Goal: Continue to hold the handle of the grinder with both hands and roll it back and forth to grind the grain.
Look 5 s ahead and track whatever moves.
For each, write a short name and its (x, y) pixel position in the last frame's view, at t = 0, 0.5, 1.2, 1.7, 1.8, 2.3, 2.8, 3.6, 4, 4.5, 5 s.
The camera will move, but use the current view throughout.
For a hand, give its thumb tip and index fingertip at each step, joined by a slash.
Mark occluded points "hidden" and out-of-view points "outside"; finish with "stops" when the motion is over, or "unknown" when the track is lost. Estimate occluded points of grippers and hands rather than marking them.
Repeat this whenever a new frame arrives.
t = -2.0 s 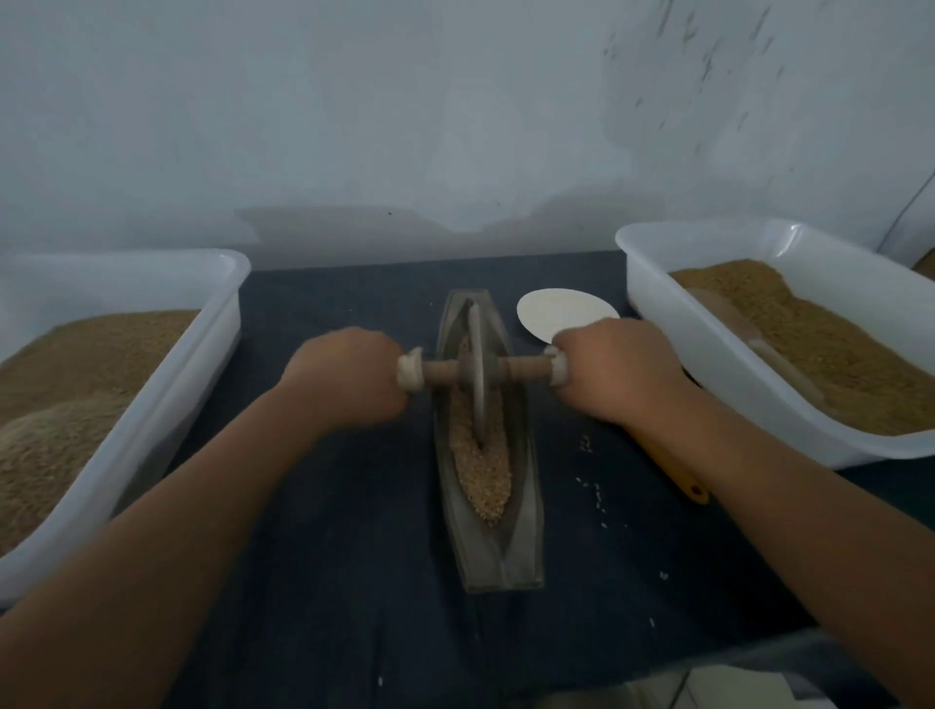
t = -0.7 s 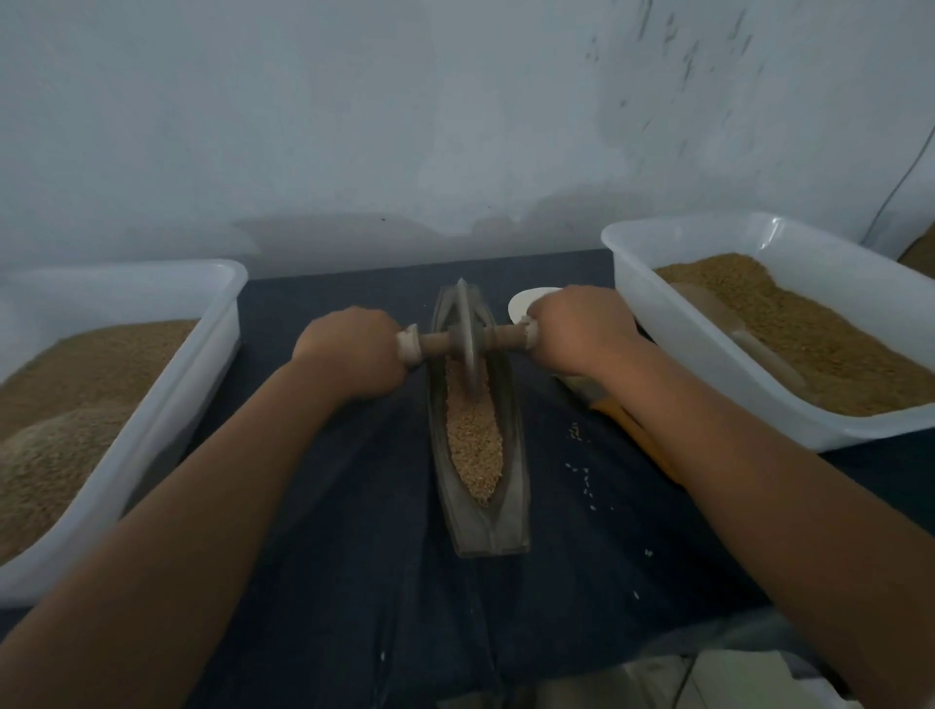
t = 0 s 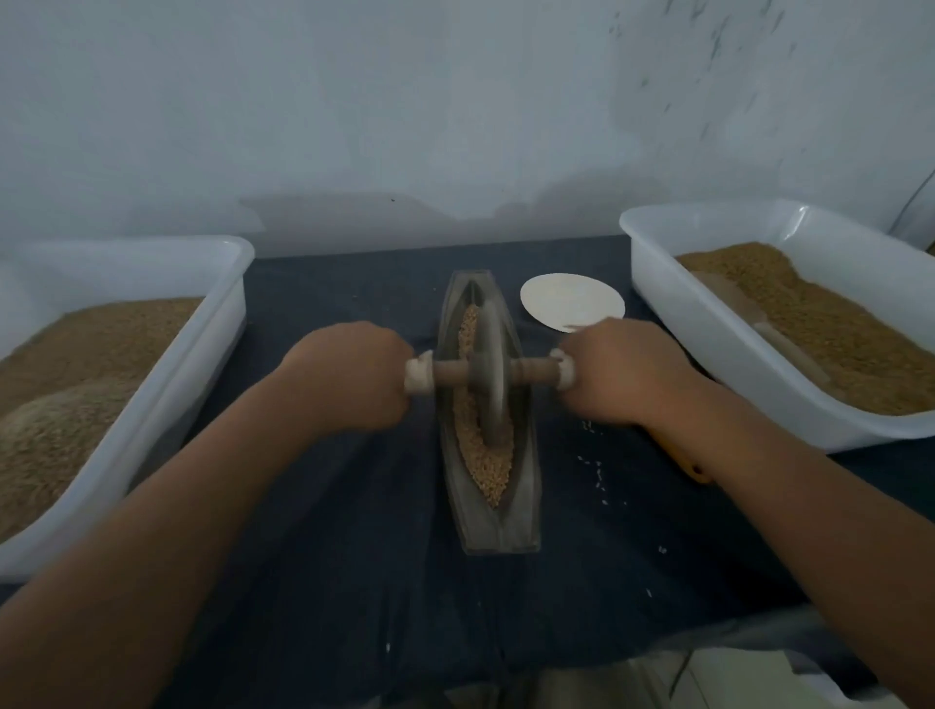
metal grinding wheel with wooden handles: (494, 373) (481, 352) (496, 390) (484, 385) (482, 381) (493, 398) (488, 383) (482, 350) (485, 395) (482, 384) (484, 349)
left hand: (397, 395)/(377, 394) (401, 376)/(380, 378) (398, 401)/(372, 404) (394, 408)/(369, 410) (396, 405)/(368, 409) (400, 411)/(368, 415) (393, 408)/(371, 410) (409, 357)/(379, 361) (388, 415)/(364, 420) (394, 403)/(370, 407) (401, 354)/(379, 359)
right hand: (556, 371)/(580, 379) (548, 338)/(576, 353) (574, 410)/(592, 410) (561, 383)/(583, 390) (559, 378)/(581, 385) (571, 409)/(589, 410) (559, 386)/(577, 392) (553, 359)/(567, 363) (566, 401)/(583, 404) (553, 370)/(582, 385) (550, 335)/(575, 362)

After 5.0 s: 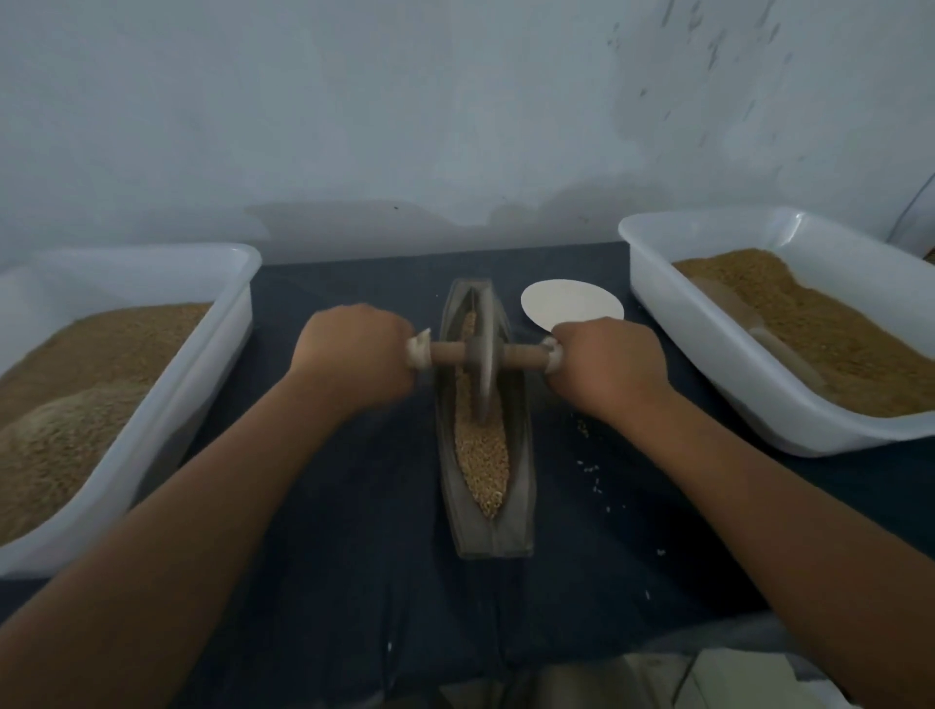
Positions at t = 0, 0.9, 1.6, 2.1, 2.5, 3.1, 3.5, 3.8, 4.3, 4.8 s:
metal grinding wheel with wooden handles: (485, 354) (480, 369) (478, 335) (485, 352) (492, 405) (474, 394) (486, 398) (481, 341) (488, 389) (483, 414)
left hand: (404, 358)/(383, 363) (401, 373)/(374, 390) (420, 332)/(387, 348) (413, 351)/(382, 360) (392, 410)/(360, 414) (386, 418)/(361, 429) (388, 423)/(362, 422) (406, 349)/(379, 356) (400, 402)/(374, 404) (388, 438)/(359, 440)
right hand: (550, 340)/(575, 366) (547, 344)/(575, 365) (543, 316)/(563, 335) (546, 341)/(573, 362) (565, 390)/(594, 407) (547, 377)/(572, 389) (561, 392)/(586, 404) (545, 333)/(567, 349) (553, 383)/(580, 393) (565, 411)/(596, 418)

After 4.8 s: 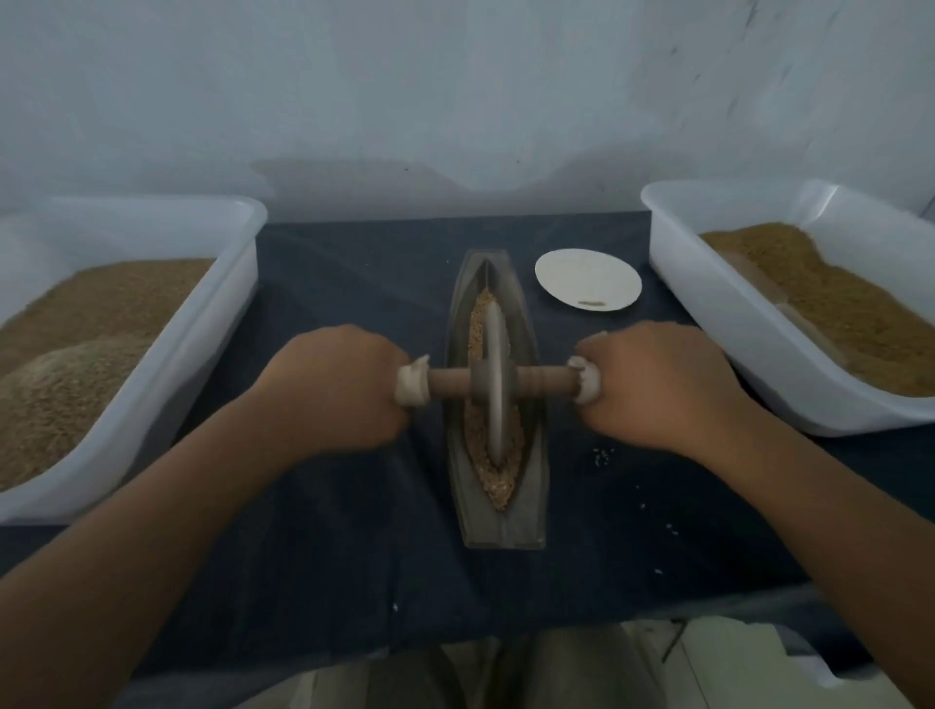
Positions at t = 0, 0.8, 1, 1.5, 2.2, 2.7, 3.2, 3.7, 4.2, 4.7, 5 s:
metal grinding wheel with wooden handles: (495, 382) (495, 299) (500, 369) (492, 325) (494, 375) (504, 349) (495, 309) (498, 299) (496, 333) (493, 370) (495, 306)
left hand: (397, 402)/(367, 403) (426, 312)/(398, 314) (404, 380)/(374, 385) (412, 339)/(390, 345) (399, 385)/(369, 394) (409, 353)/(385, 358) (417, 316)/(397, 326) (419, 308)/(397, 314) (414, 339)/(387, 348) (403, 383)/(375, 389) (428, 318)/(401, 324)
right hand: (581, 381)/(612, 389) (562, 291)/(580, 309) (584, 375)/(610, 381) (564, 308)/(591, 333) (580, 358)/(608, 374) (573, 345)/(597, 360) (566, 299)/(588, 320) (562, 294)/(581, 313) (566, 327)/(594, 347) (581, 370)/(614, 381) (567, 303)/(588, 316)

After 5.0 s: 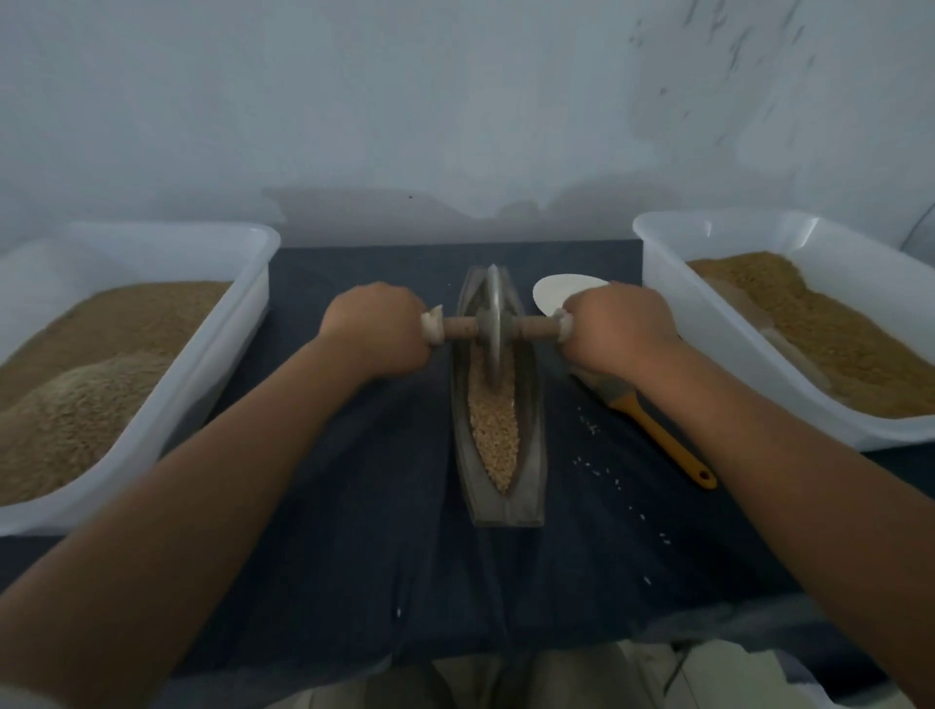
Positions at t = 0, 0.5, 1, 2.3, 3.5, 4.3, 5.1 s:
metal grinding wheel with wooden handles: (494, 327) (497, 319) (498, 334) (494, 318) (503, 320) (514, 399) (505, 358)
left hand: (430, 339)/(404, 344) (431, 329)/(406, 328) (420, 353)/(397, 355) (433, 328)/(406, 331) (437, 330)/(412, 326) (412, 406)/(382, 413) (422, 374)/(396, 378)
right hand: (563, 325)/(583, 338) (559, 323)/(570, 332) (561, 328)/(577, 340) (559, 323)/(574, 329) (547, 323)/(579, 336) (590, 423)/(568, 409) (566, 355)/(589, 368)

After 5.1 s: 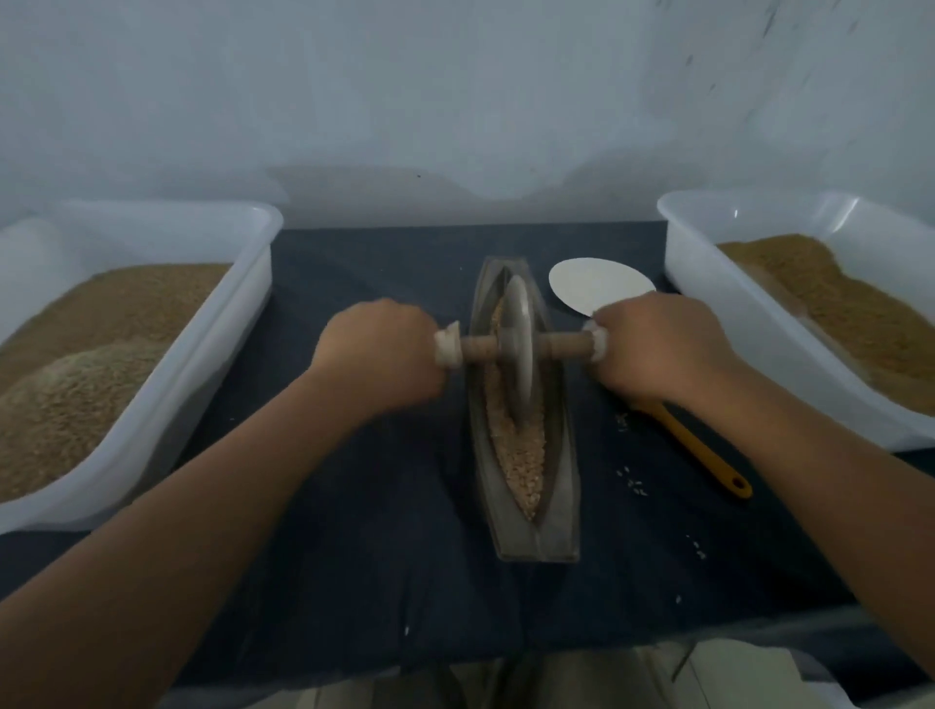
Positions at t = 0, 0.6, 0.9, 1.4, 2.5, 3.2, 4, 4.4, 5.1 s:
metal grinding wheel with wooden handles: (522, 346) (519, 330) (525, 357) (511, 318) (519, 297) (514, 314) (525, 398) (517, 320) (521, 382)
left hand: (433, 363)/(406, 367) (435, 343)/(408, 347) (423, 372)/(406, 373) (435, 339)/(413, 338) (459, 302)/(425, 304) (450, 329)/(419, 328) (419, 409)/(385, 407) (445, 330)/(420, 328) (422, 402)/(389, 401)
right hand: (587, 344)/(611, 358) (586, 328)/(613, 342) (602, 358)/(620, 371) (580, 316)/(605, 325) (575, 301)/(598, 314) (584, 320)/(603, 330) (617, 410)/(635, 413) (582, 328)/(599, 339) (607, 396)/(623, 400)

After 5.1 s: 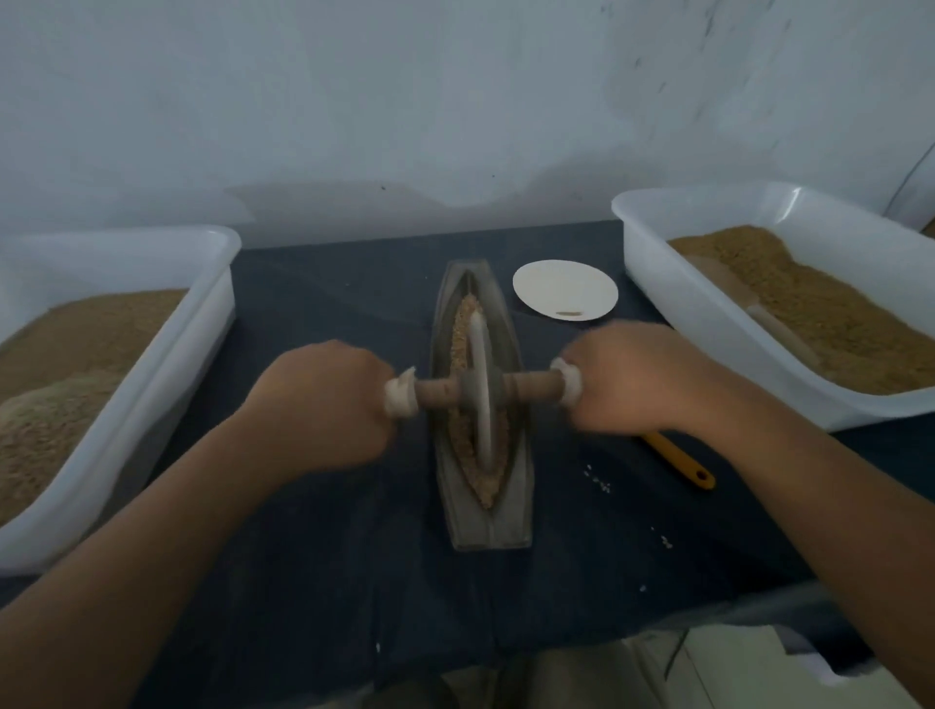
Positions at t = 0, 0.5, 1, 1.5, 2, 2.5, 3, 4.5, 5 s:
metal grinding wheel with wooden handles: (482, 389) (475, 354) (469, 320) (481, 309) (479, 332) (484, 367) (478, 394) (486, 328) (465, 315)
left hand: (387, 416)/(353, 417) (394, 376)/(371, 381) (404, 341)/(380, 345) (413, 320)/(383, 319) (399, 351)/(374, 356) (397, 382)/(366, 388) (392, 406)/(353, 418) (410, 330)/(384, 335) (414, 326)/(381, 339)
right hand: (565, 397)/(583, 400) (547, 356)/(569, 365) (539, 319)/(561, 325) (539, 320)/(554, 322) (542, 326)/(565, 340) (548, 357)/(577, 371) (568, 387)/(596, 399) (547, 330)/(567, 347) (541, 312)/(562, 320)

